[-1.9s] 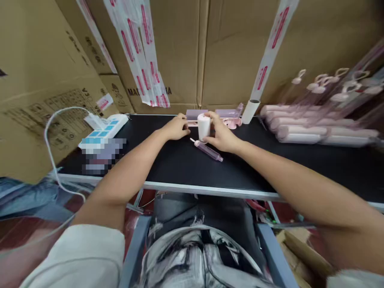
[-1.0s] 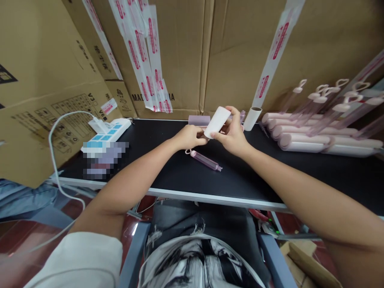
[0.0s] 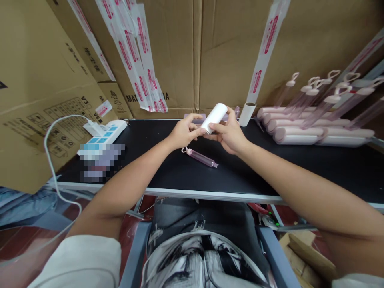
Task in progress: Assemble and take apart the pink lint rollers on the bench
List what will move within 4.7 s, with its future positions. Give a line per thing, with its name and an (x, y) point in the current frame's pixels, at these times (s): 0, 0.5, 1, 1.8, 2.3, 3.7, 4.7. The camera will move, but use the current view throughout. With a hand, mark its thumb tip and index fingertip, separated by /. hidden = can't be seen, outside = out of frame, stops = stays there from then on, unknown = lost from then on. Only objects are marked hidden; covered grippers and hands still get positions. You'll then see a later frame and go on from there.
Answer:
white lint roll: (214, 118) (221, 113) (218, 115) (213, 117) (217, 116) (203, 129) (200, 134)
pink roller frame: hidden (200, 127) (195, 130) (203, 108) (206, 110) (191, 142) (189, 143)
left hand: (208, 131)/(203, 120) (191, 130)/(194, 126) (191, 134)/(189, 136) (200, 112)/(207, 109) (209, 120)/(213, 112) (200, 107)/(200, 112) (198, 106)/(201, 117)
right hand: (208, 126)/(219, 109) (212, 125)/(227, 99) (209, 127)/(224, 101) (205, 128)/(217, 104) (204, 133)/(221, 101) (200, 145)/(203, 111) (198, 149)/(199, 116)

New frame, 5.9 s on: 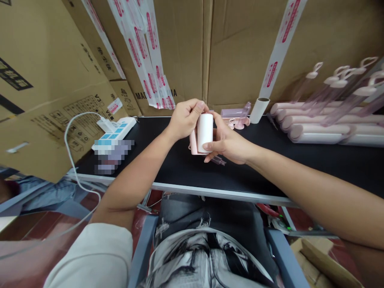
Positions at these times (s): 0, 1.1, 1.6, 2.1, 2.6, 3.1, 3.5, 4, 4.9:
white lint roll: (205, 133) (208, 113) (195, 112) (189, 106) (198, 115) (203, 117) (194, 114) (189, 113) (204, 80)
pink roller frame: (194, 139) (197, 111) (187, 111) (198, 114) (205, 123) (210, 125) (201, 121) (195, 119) (216, 80)
translucent purple handle with heart loop: (218, 161) (218, 161) (204, 145) (213, 127) (212, 129) (215, 131) (211, 127) (208, 124) (226, 100)
left hand: (208, 100)/(206, 114) (212, 116)/(211, 114) (186, 94)/(199, 109) (198, 101)/(199, 115) (210, 113)/(204, 121) (217, 120)/(209, 119) (207, 111)/(199, 119) (201, 109)/(194, 118) (197, 128)/(199, 111)
right hand: (200, 150)/(202, 115) (202, 132)/(206, 118) (213, 147)/(212, 143) (210, 129)/(208, 120) (210, 134)/(208, 132) (210, 135)/(212, 139) (214, 134)/(213, 125) (215, 132)/(211, 128) (228, 109)/(228, 103)

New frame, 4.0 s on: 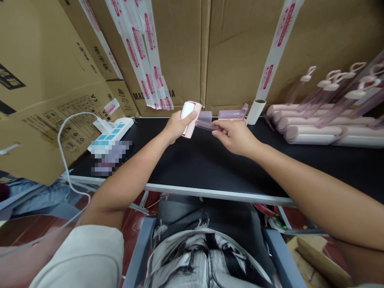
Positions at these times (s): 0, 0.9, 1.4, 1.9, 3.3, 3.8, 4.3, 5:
white lint roll: (188, 114) (202, 82) (205, 78) (199, 97) (305, 156) (342, 152) (367, 150) (367, 150)
pink roller frame: (193, 120) (213, 83) (217, 80) (210, 97) (315, 145) (347, 143) (363, 142) (363, 142)
translucent purple handle with heart loop: (206, 126) (225, 102) (226, 101) (224, 109) (326, 108) hidden hidden outside
translucent purple roller cover: (205, 117) (205, 117) (203, 117) (186, 110) (308, 164) (342, 158) (367, 154) (367, 154)
translucent purple handle: (244, 110) (244, 110) (244, 110) (244, 110) (244, 110) (244, 110) (244, 110) (230, 112)
left hand: (200, 110)/(192, 119) (196, 130)/(197, 113) (199, 124)/(199, 109) (189, 112)/(186, 107) (202, 129)/(201, 127) (201, 134)/(200, 129) (201, 134)/(201, 129) (205, 131)/(212, 110)
right hand: (214, 133)/(209, 129) (226, 111)/(226, 104) (227, 110)/(227, 104) (226, 118)/(221, 111) (319, 82)/(354, 57) unknown

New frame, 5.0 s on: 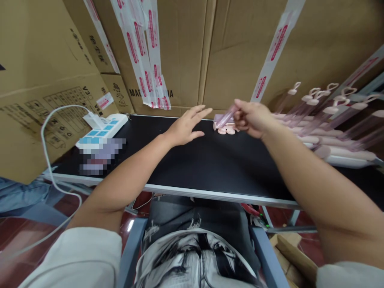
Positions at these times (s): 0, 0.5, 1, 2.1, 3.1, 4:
translucent purple handle: (227, 117) (206, 128) (201, 131) (203, 138) (199, 146) (196, 146)
pink heart loop cap: hidden (221, 127) (224, 124) (213, 138) (211, 150) (213, 149)
white lint roll: (252, 115) (252, 115) (252, 115) (252, 115) hidden (209, 120)
left hand: (202, 133)/(210, 114) (205, 135)/(204, 129) (203, 137)/(203, 132) (207, 144)/(204, 139) (203, 152)/(204, 149) (205, 128)/(202, 118)
right hand: (229, 102)/(237, 115) (222, 130)/(220, 125) (221, 123)/(226, 125) (212, 139)/(211, 142) unknown

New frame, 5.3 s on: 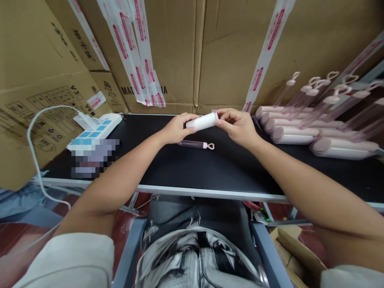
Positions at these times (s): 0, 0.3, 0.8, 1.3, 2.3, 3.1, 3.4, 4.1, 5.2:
white lint roll: (202, 122) (202, 122) (206, 119) (211, 127) (203, 125) (202, 124) (203, 125) (203, 119) (191, 113)
round pink end cap: (229, 129) (229, 129) (229, 129) (229, 129) (229, 129) (216, 119) (213, 119) (211, 111) (193, 100)
left hand: (195, 130)/(201, 119) (198, 130)/(202, 118) (207, 128)/(204, 119) (218, 144)/(219, 119) (207, 140)/(206, 119) (207, 135)/(203, 121) (212, 133)/(205, 127) (210, 123)/(201, 125) (198, 118)/(193, 111)
right hand: (213, 122)/(221, 125) (213, 121)/(220, 119) (209, 122)/(217, 114) (210, 114)/(207, 127) (228, 127)/(224, 122) (213, 124)/(223, 127) (213, 126)/(218, 124) (207, 130)/(214, 104) (230, 121)/(228, 116)

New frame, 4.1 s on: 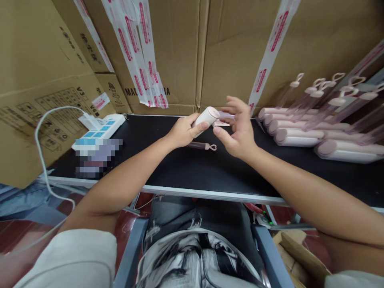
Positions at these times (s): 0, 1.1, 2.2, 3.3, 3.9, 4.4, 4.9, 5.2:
white lint roll: (205, 120) (193, 114) (205, 126) stops
round pink end cap: (213, 113) (195, 101) (211, 112) (216, 124) (218, 126) (218, 125) (217, 127) (215, 127)
pink roller frame: (221, 123) (218, 121) (214, 142) (212, 136) (221, 125) (220, 125) (219, 126) (217, 126)
left hand: (212, 124)/(203, 126) (200, 119)/(195, 113) (214, 119)/(206, 129) (208, 140)/(210, 126) (202, 136)/(209, 122) (201, 134)/(207, 121) (197, 132)/(207, 122) (197, 133)/(205, 124)
right hand: (209, 131)/(216, 105) (233, 122)/(230, 118) (218, 118)/(221, 126) (218, 124)/(218, 126) (214, 133)/(221, 125) (212, 131)/(220, 125) (209, 134)/(220, 127) (209, 135)/(219, 127)

